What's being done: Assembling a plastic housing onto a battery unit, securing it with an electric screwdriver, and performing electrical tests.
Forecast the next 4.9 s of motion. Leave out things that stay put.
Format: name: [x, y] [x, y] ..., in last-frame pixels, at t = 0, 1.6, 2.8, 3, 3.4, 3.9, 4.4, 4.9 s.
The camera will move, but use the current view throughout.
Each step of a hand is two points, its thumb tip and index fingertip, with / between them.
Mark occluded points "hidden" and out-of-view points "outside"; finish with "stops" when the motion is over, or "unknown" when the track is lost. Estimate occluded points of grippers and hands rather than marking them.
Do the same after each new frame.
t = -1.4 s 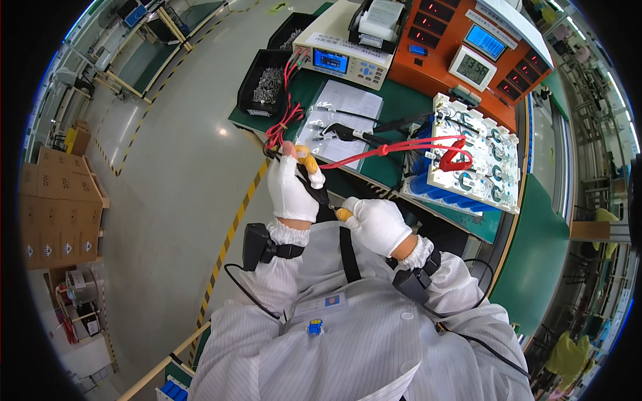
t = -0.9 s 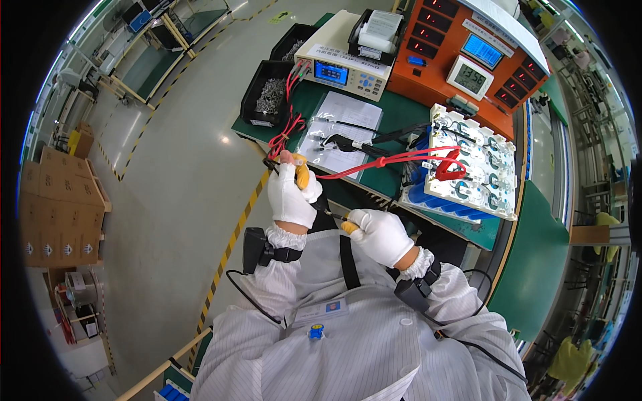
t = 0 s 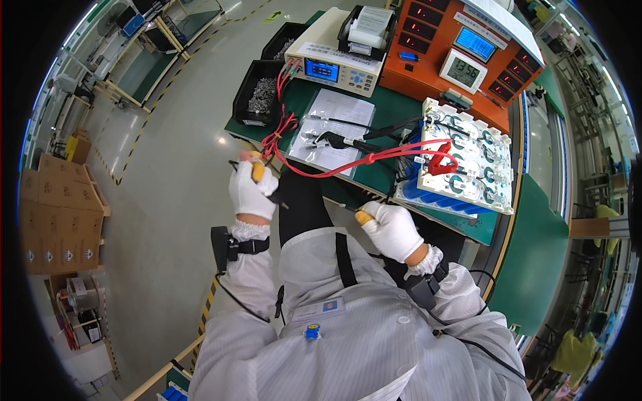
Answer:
red alligator clip test lead: [439, 161] [439, 161] [460, 155] [467, 130] [442, 134] stops
black test probe with lead: [271, 195] [322, 231] [292, 172] [294, 187] [287, 189] [315, 196] [306, 186] [321, 198]
black wire with ring terminal: [350, 209] [352, 213] [321, 197] [321, 197] [321, 197] hidden hidden hidden
black wire with ring terminal: hidden hidden [318, 166] [319, 179] [322, 179] [346, 201] [347, 194] [339, 213]
left hand: [243, 152]/[257, 160] [336, 200]/[338, 189] [306, 173]/[302, 168] [308, 192]/[306, 182] [309, 189]/[308, 185] [341, 200]/[343, 198] [330, 186]/[333, 184] [312, 149]/[316, 149]
right hand: [360, 216]/[361, 214] [357, 219]/[373, 221] [448, 165]/[457, 132] [450, 136]/[460, 113] [453, 144]/[482, 113] [352, 209]/[357, 203] [352, 208]/[353, 197] [351, 221]/[348, 214]

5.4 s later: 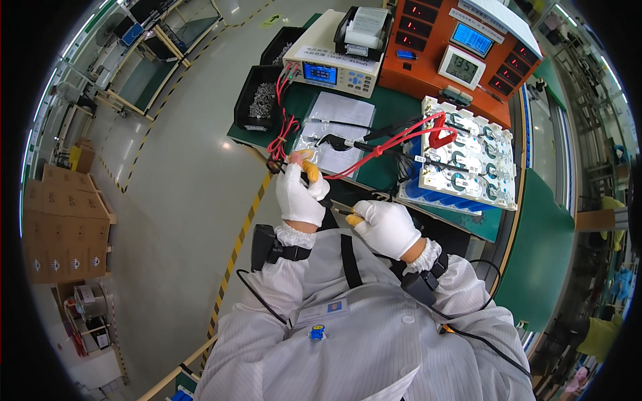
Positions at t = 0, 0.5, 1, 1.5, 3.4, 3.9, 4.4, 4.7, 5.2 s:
red alligator clip test lead: [439, 133] [439, 133] [439, 133] [439, 133] [439, 133] [450, 117] [441, 103] [439, 108] [439, 108]
black test probe with lead: [321, 199] [319, 199] [309, 185] [317, 186] [300, 140] [304, 173] [304, 181] [318, 181] [330, 185]
black wire with ring terminal: [343, 212] [344, 213] [363, 194] [360, 199] [323, 198] hidden hidden hidden hidden
black wire with ring terminal: hidden hidden hidden hidden [318, 142] [331, 175] [331, 180] [347, 186] [361, 191]
left hand: [290, 151]/[309, 152] [285, 149]/[303, 153] [329, 186]/[334, 183] [340, 190]/[342, 187] [309, 146]/[302, 138] [319, 184]/[315, 176] [321, 189]/[315, 183] [347, 189]/[348, 181] [355, 191]/[356, 188]
right hand: [352, 220]/[357, 215] [352, 222]/[360, 218] [371, 206]/[376, 202] [373, 210]/[374, 206] [395, 210]/[401, 188] [445, 119]/[448, 94] [435, 107]/[447, 91] [354, 196]/[357, 181] [359, 196]/[365, 192]

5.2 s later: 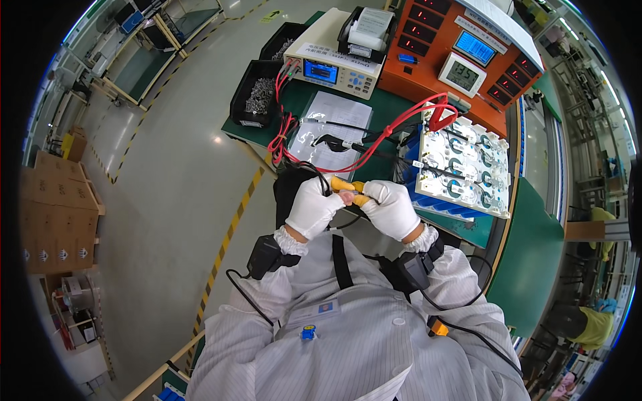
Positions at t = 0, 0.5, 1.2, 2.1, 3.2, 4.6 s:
black test probe with lead: [325, 185] [319, 200] [329, 189] [325, 195] [328, 197] [322, 203]
black wire with ring terminal: [356, 193] [350, 184] [341, 198] [341, 202] [347, 206] [355, 191]
left hand: [350, 193]/[350, 190] [317, 156]/[323, 161] [320, 135]/[322, 138] [302, 139]/[313, 144] [303, 142]/[316, 152] [318, 176]/[322, 175]
right hand: [354, 198]/[360, 195] [350, 192]/[355, 184] [352, 206]/[353, 202] [353, 211]/[357, 205] [358, 215]/[361, 210] [364, 202]/[368, 196]

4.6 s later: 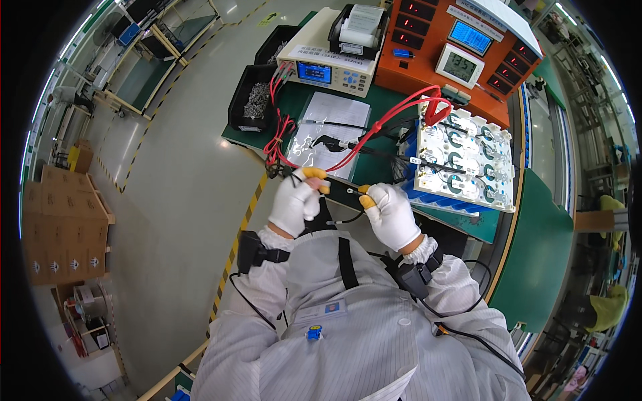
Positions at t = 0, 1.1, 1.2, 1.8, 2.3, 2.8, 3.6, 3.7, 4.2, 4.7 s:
red alligator clip test lead: [434, 109] [434, 109] [434, 109] [434, 109] [434, 109] [434, 109] [446, 97] [453, 87] [447, 85] [434, 88]
black test probe with lead: [321, 205] [314, 226] [314, 228] [320, 230] [294, 147] [296, 133] [301, 160] [302, 161] [303, 168] [307, 184]
black wire with ring terminal: [352, 191] [341, 195] [342, 195] [346, 195] [325, 196] hidden hidden hidden hidden hidden
black wire with ring terminal: hidden hidden hidden hidden hidden [324, 135] [327, 162] [329, 158] [329, 169] [327, 185]
left hand: [316, 178]/[320, 177] [328, 189]/[332, 189] [324, 187]/[333, 189] [324, 193]/[335, 191] [313, 145]/[309, 128] [312, 136]/[308, 129] [324, 180]/[314, 165] [323, 184]/[311, 166] [323, 180]/[316, 169] [331, 184]/[328, 178]
right hand: [364, 202]/[367, 195] [355, 204]/[354, 197] [357, 202]/[356, 196] [359, 202]/[364, 200] [357, 223]/[348, 209] [425, 166]/[430, 120] [439, 96]/[440, 81] [445, 88]/[448, 70] [432, 89]/[437, 77] [333, 201]/[330, 182]

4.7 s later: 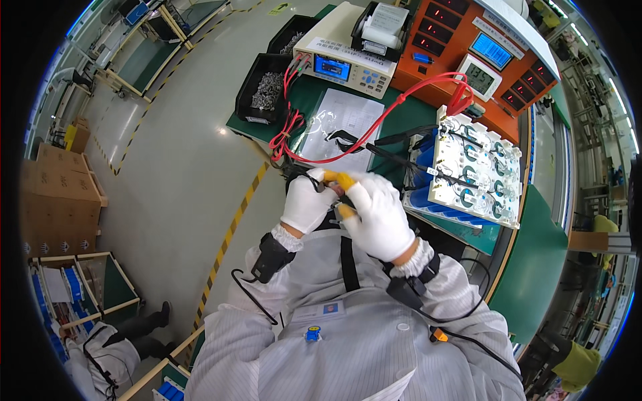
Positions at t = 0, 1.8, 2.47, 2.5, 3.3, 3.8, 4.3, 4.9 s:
black test probe with lead: [316, 183] [332, 180] [335, 183] stops
black wire with ring terminal: [338, 186] [345, 188] [351, 189] [352, 191] [351, 195] stops
left hand: [341, 186]/[338, 178] [325, 124]/[326, 124] [314, 130]/[324, 132] [315, 129]/[325, 132] [307, 133]/[317, 141] stops
right hand: [344, 204]/[345, 186] [359, 199]/[357, 193] [363, 205]/[362, 194] [364, 205]/[363, 194] [363, 205]/[364, 198] stops

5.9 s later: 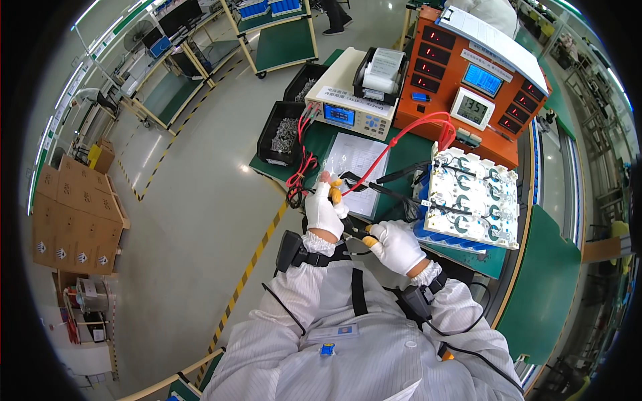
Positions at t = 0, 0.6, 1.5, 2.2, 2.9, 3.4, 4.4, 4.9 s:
black test probe with lead: [348, 225] [347, 225] [346, 225] [312, 226] [337, 215] [340, 213] [338, 252] [324, 257]
black wire with ring terminal: [361, 233] [360, 232] [359, 234] [363, 228] [368, 221] [368, 219] [366, 223] [357, 240]
left hand: [321, 172]/[333, 185] [321, 172]/[335, 185] [319, 178]/[328, 178] [309, 181]/[320, 184] [359, 216]/[357, 215] [361, 213]/[364, 215] [350, 218]/[359, 219] [338, 226]/[341, 226]
right hand: [367, 240]/[372, 233] [370, 240]/[375, 236] [371, 240]/[372, 235] [375, 233]/[380, 231] [376, 229]/[376, 225] [374, 227]/[374, 222] [375, 229]/[380, 226] [369, 245]/[365, 229]

